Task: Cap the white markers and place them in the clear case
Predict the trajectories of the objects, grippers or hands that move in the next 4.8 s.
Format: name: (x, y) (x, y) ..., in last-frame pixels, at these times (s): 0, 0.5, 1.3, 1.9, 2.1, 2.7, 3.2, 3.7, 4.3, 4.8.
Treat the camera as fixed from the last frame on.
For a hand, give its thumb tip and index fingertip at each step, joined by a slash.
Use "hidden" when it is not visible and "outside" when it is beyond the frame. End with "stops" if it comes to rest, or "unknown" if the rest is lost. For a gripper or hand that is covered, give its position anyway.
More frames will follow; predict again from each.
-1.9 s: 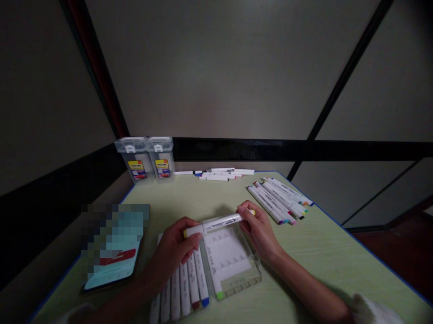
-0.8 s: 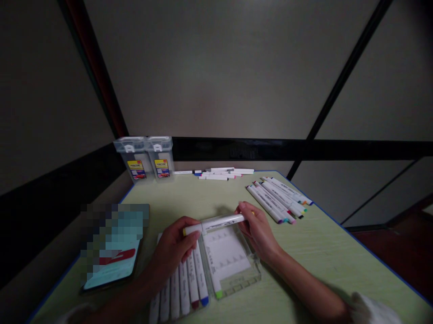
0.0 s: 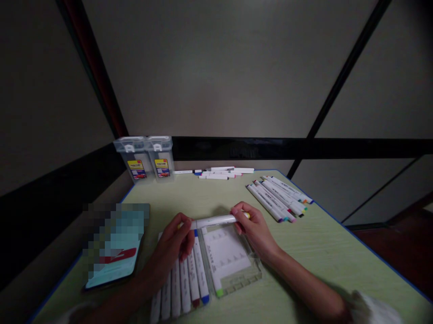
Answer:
left hand: (195, 222)/(190, 236) (192, 218)/(189, 235) (192, 220)/(192, 235) (197, 223)/(192, 234) (198, 222)/(194, 234) (198, 225)/(198, 231) (199, 227)/(199, 229) (197, 223)/(205, 229) (194, 220)/(203, 232) (194, 221)/(201, 230)

